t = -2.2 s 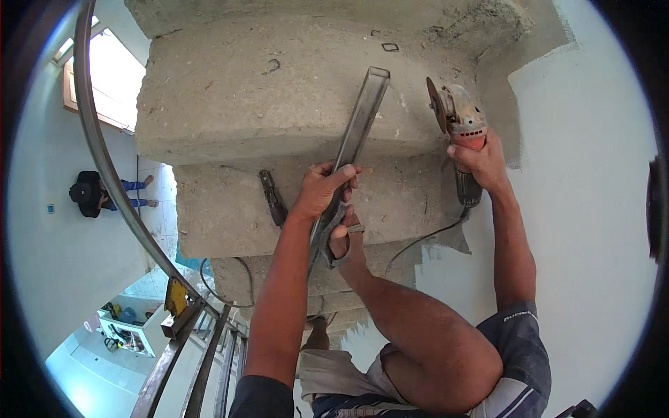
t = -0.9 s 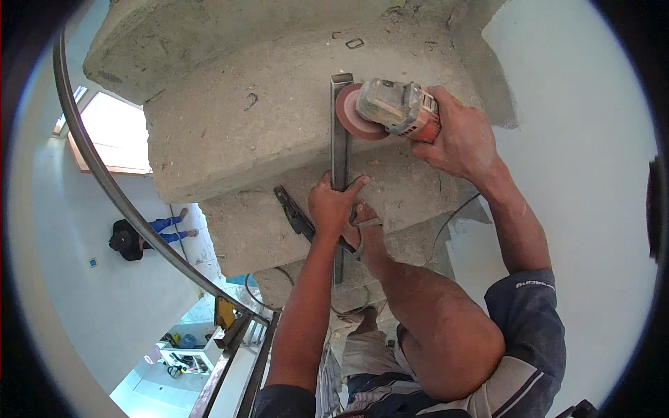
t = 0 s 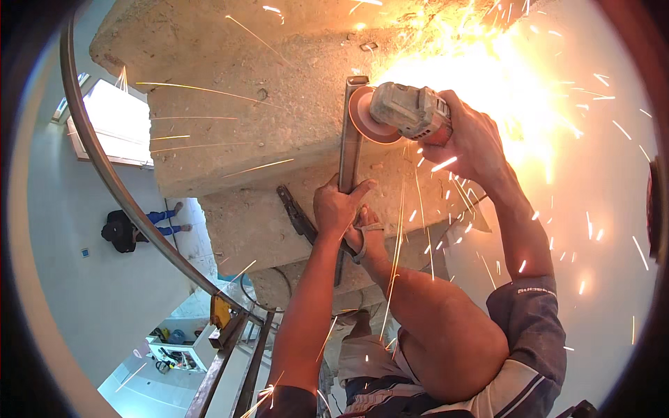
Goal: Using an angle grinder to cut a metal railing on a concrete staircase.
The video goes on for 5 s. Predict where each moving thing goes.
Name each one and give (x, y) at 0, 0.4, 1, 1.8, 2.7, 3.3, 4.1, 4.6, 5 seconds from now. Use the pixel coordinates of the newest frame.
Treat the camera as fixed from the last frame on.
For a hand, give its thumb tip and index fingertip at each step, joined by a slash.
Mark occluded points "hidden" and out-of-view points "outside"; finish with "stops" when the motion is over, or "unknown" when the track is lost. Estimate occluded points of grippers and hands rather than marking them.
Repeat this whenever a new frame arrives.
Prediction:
left hand: (375, 182)/(352, 186) (372, 185)/(350, 184) (367, 185)/(349, 193) (367, 235)/(329, 219) (366, 243)/(326, 226) (369, 241)/(323, 228) (381, 235)/(347, 208) (379, 238)/(341, 210) (379, 238)/(341, 209)

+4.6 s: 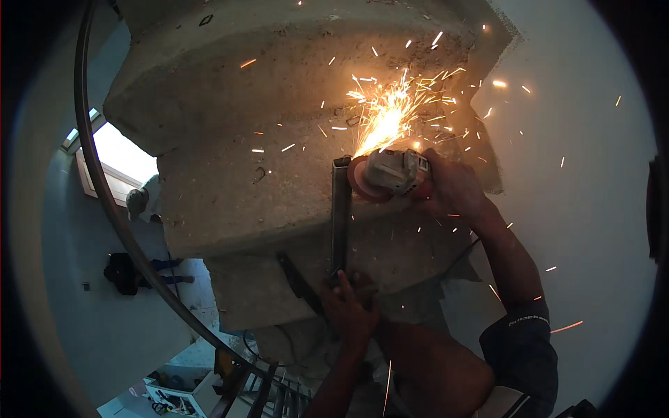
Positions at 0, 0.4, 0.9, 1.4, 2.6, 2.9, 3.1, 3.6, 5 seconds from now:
angle grinder: (405, 173) (403, 173) (402, 172) (399, 172) (394, 169) (390, 168) (389, 169) (409, 157) (391, 156)
right hand: (419, 201)/(425, 161) (417, 203)/(423, 162) (418, 202)/(424, 161) (417, 201)/(422, 161) (417, 196)/(419, 158) (416, 197)/(418, 157) (412, 198)/(417, 156) (427, 190)/(438, 151) (413, 184)/(421, 148)

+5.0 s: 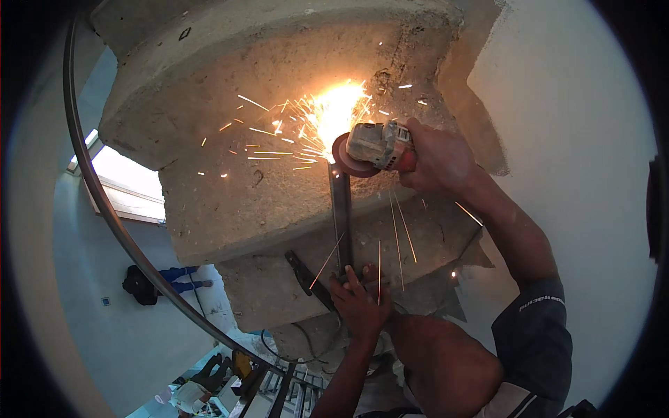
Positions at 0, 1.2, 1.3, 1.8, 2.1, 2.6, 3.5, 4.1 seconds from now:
angle grinder: (384, 147) (391, 162) (391, 164) (384, 162) (382, 165) (401, 142) (387, 143) (381, 142)
right hand: (409, 174)/(414, 136) (417, 193)/(418, 150) (416, 191)/(420, 151) (414, 190)/(420, 153) (415, 194)/(415, 152) (424, 174)/(432, 134) (412, 172)/(417, 134) (410, 171)/(413, 132)

